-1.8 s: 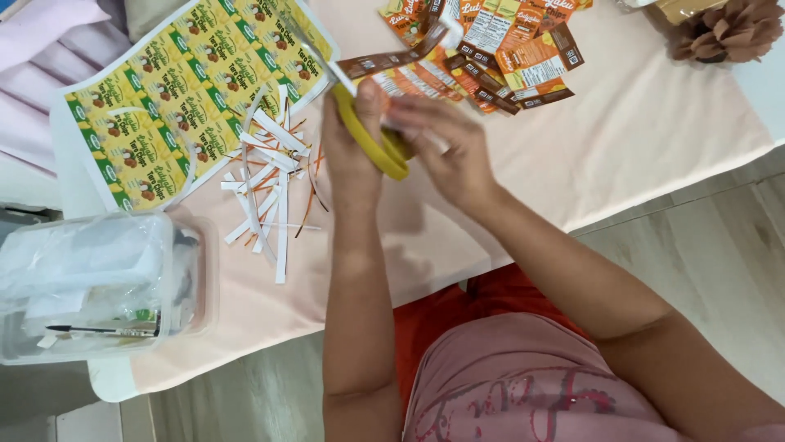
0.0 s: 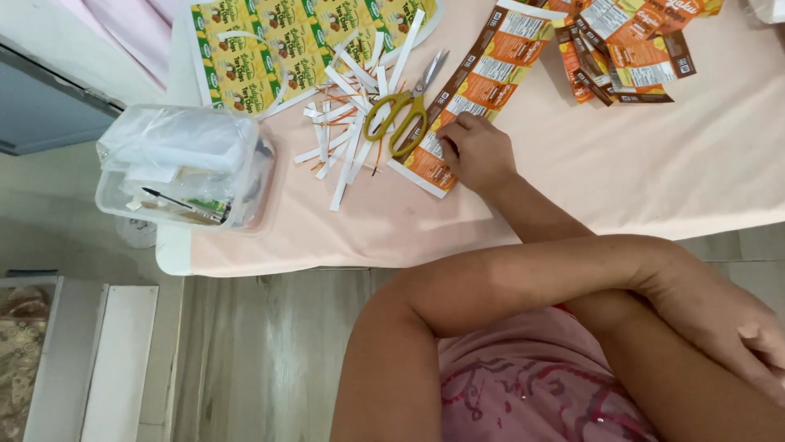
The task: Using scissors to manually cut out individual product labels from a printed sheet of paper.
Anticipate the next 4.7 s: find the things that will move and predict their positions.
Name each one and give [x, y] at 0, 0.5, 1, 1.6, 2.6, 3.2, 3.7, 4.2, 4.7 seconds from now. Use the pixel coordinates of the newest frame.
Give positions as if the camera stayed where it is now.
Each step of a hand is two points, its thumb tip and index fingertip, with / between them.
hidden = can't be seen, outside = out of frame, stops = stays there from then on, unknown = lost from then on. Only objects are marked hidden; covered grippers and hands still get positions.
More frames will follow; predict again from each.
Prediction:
yellow-handled scissors: [407, 108] [407, 108] [407, 108] [416, 97] [402, 101] [441, 129] [471, 164] stops
strip of orange product labels: [478, 88] [478, 88] [478, 88] [469, 86] [514, 71] [564, 52] [569, 55] [552, 60] [557, 60]
right hand: [442, 141]/[444, 136] [441, 145]/[443, 139] [441, 147]/[442, 141] [463, 131]/[523, 71] [514, 96]/[525, 75] [496, 101]/[507, 102] [498, 82]/[513, 82] [493, 92]/[504, 86] [489, 89]/[503, 85]

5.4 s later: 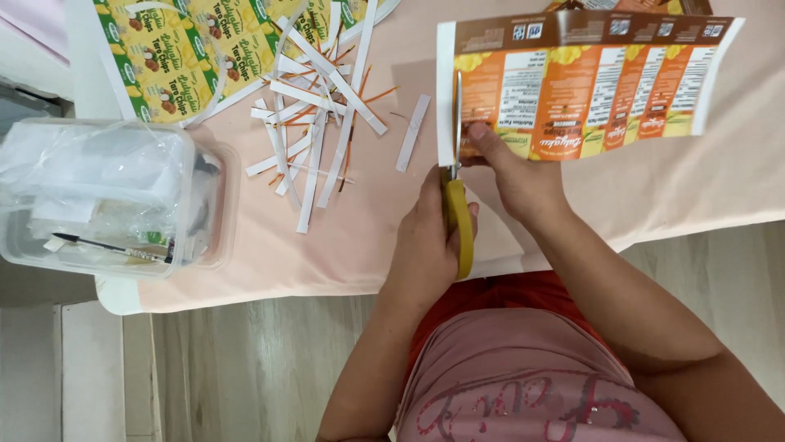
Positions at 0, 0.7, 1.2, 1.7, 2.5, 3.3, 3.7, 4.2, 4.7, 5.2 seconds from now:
yellow-handled scissors: [455, 182] [454, 187] [446, 173] [447, 165] [387, 142] [398, 118] [364, 131] [430, 169] [504, 218] [504, 208]
strip of orange product labels: [583, 88] [570, 98] [585, 102] [588, 103] [560, 88] [515, 102] [450, 76] [481, 85] [477, 90] [479, 95]
white paper margin strip: hidden hidden [427, 124] [432, 119] hidden hidden hidden [368, 141] stops
left hand: [478, 204]/[446, 164] [475, 210]/[443, 172] [469, 193]/[422, 137] [469, 189]/[431, 142] [409, 148]/[399, 129] [444, 133]/[417, 97] [410, 114]/[368, 104] [463, 180]/[442, 150] [526, 239]/[506, 208] [523, 228]/[493, 186]
right hand: [468, 125]/[486, 116] [451, 135]/[475, 115] [438, 145]/[452, 134] [443, 141]/[458, 136] [469, 153]/[485, 124] [555, 186]/[533, 176] [566, 98]/[630, 24] [534, 107]/[649, 30] [526, 121]/[562, 65] [528, 131]/[566, 62]

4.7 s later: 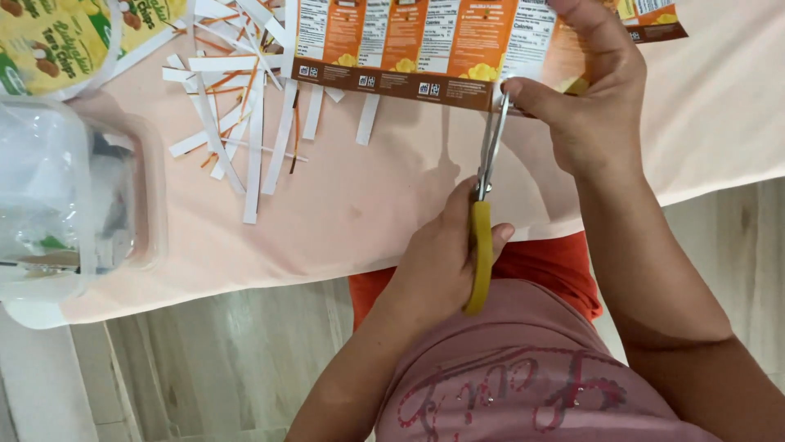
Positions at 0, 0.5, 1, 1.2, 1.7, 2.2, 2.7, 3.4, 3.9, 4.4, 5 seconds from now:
yellow-handled scissors: [482, 203] [482, 189] [477, 190] [475, 190] [476, 183] [478, 173] [481, 164] [474, 188] [461, 181] [459, 179] [460, 174]
strip of orange product labels: [448, 43] [450, 50] [449, 53] [449, 51] [436, 63] [432, 71] [433, 74] [440, 99] [425, 82] [425, 75] [428, 70]
left hand: [508, 229]/[484, 188] [504, 214]/[468, 162] [496, 213]/[469, 167] [496, 215]/[469, 170] [498, 207]/[472, 165] [500, 198]/[478, 161] [506, 189]/[483, 125] [487, 217]/[477, 176] [473, 211]/[463, 144] stops
right hand: [508, 83]/[554, 8] [511, 97]/[559, 5] [508, 99]/[552, 12] [505, 99]/[551, 14] [495, 106]/[536, 26] [492, 114]/[528, 39] [492, 121]/[527, 43] [529, 75]/[480, 59] [521, 85]/[473, 55] [517, 85]/[469, 54] [514, 81]/[470, 50]

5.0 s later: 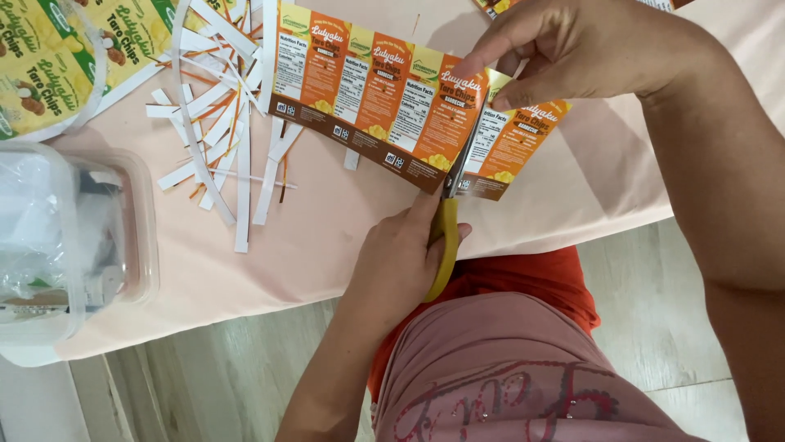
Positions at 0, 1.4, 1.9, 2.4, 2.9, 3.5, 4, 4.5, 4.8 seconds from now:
yellow-handled scissors: [450, 199] [423, 234] [324, 168] [392, 173] [414, 194] [461, 204] [459, 204] [448, 199] [447, 199]
strip of orange product labels: [413, 98] [423, 96] [363, 85] [451, 119] [641, 51] [678, 75] [678, 78] [677, 73] [680, 71]
left hand: [463, 230]/[453, 169] [439, 266]/[428, 202] [375, 168]/[332, 143] [414, 192]/[387, 141] [453, 210]/[407, 144] [486, 228]/[438, 154] [484, 229]/[436, 154] [471, 222]/[432, 156] [471, 223]/[432, 158]
right hand: [499, 107]/[454, 78] [507, 97]/[462, 54] [526, 56]/[496, 20] [500, 109]/[475, 83] [515, 99]/[525, 70] [504, 101]/[526, 62] [504, 100]/[527, 62] [490, 95]/[508, 69] [487, 95]/[506, 68]

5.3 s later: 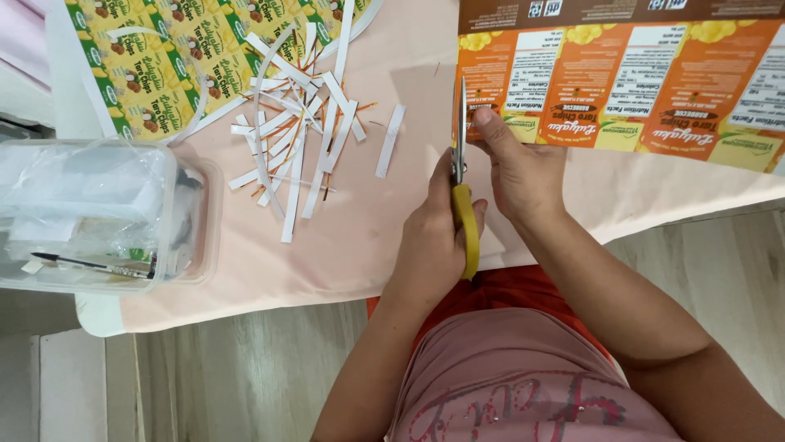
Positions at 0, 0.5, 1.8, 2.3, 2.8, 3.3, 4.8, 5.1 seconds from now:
yellow-handled scissors: [461, 184] [454, 174] [441, 168] [363, 148] [363, 153] [398, 178] [461, 201] [467, 182]
strip of orange product labels: [619, 80] [613, 98] [600, 103] [570, 61] [460, 141] [454, 88] [444, 57] [455, 50]
left hand: [483, 204]/[449, 155] [483, 190]/[442, 140] [466, 184]/[429, 139] [383, 142]/[384, 142] [388, 145]/[377, 142] [424, 163]/[409, 151] [483, 216]/[445, 170] [484, 195]/[450, 148]
right hand: [482, 110]/[502, 92] [465, 134]/[485, 112] [444, 142]/[458, 131] [468, 150]/[480, 129] [519, 149]/[518, 112] [508, 124]/[512, 104] [505, 83]/[510, 79] [507, 74]/[519, 68]

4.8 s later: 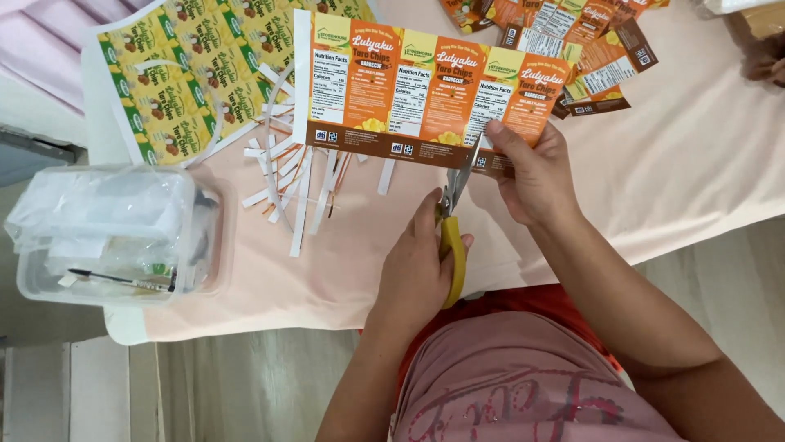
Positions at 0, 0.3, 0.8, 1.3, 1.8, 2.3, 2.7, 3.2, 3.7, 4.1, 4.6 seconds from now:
yellow-handled scissors: [450, 221] [456, 203] [449, 185] [442, 188] [440, 187] [439, 189] [442, 189] [442, 181] [443, 182] [440, 178] [443, 200]
strip of orange product labels: [429, 92] [441, 83] [429, 62] [422, 80] [419, 82] [427, 80] [424, 81] [411, 98] [415, 96] [408, 110] [437, 145]
left hand: [469, 235]/[436, 192] [471, 216]/[440, 171] [461, 198]/[435, 162] [454, 208]/[434, 165] [451, 207]/[432, 167] [451, 210]/[436, 174] [456, 208]/[437, 177] [456, 197]/[434, 167] [458, 199]/[437, 171] [454, 196]/[439, 166] [435, 232]/[437, 186]
right hand: [485, 115]/[492, 110] [489, 106]/[501, 98] [480, 83]/[497, 78] [474, 96]/[480, 76] [471, 97]/[480, 79] [472, 101]/[479, 86] [478, 81]/[480, 87] [468, 95]/[468, 101] [471, 96]/[471, 101] [452, 121]/[459, 124] [478, 122]/[445, 120]

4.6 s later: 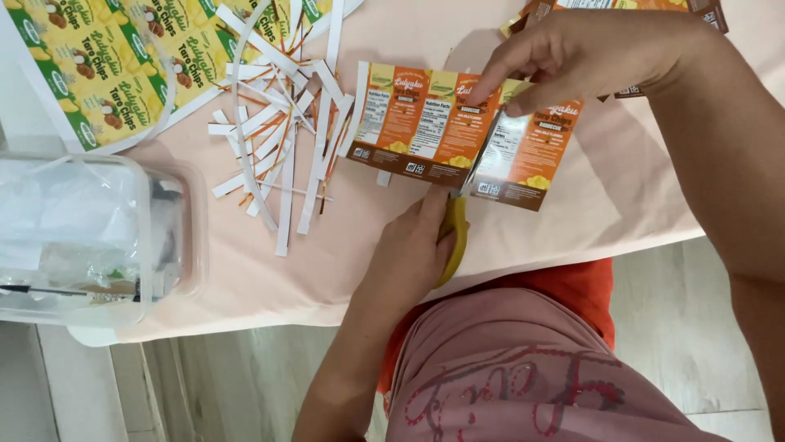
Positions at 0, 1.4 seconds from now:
strip of orange product labels: [456, 133] [411, 124]
left hand: [448, 236]/[452, 181] [431, 248]/[442, 213]
right hand: [511, 109]/[468, 101] [506, 141]/[473, 117]

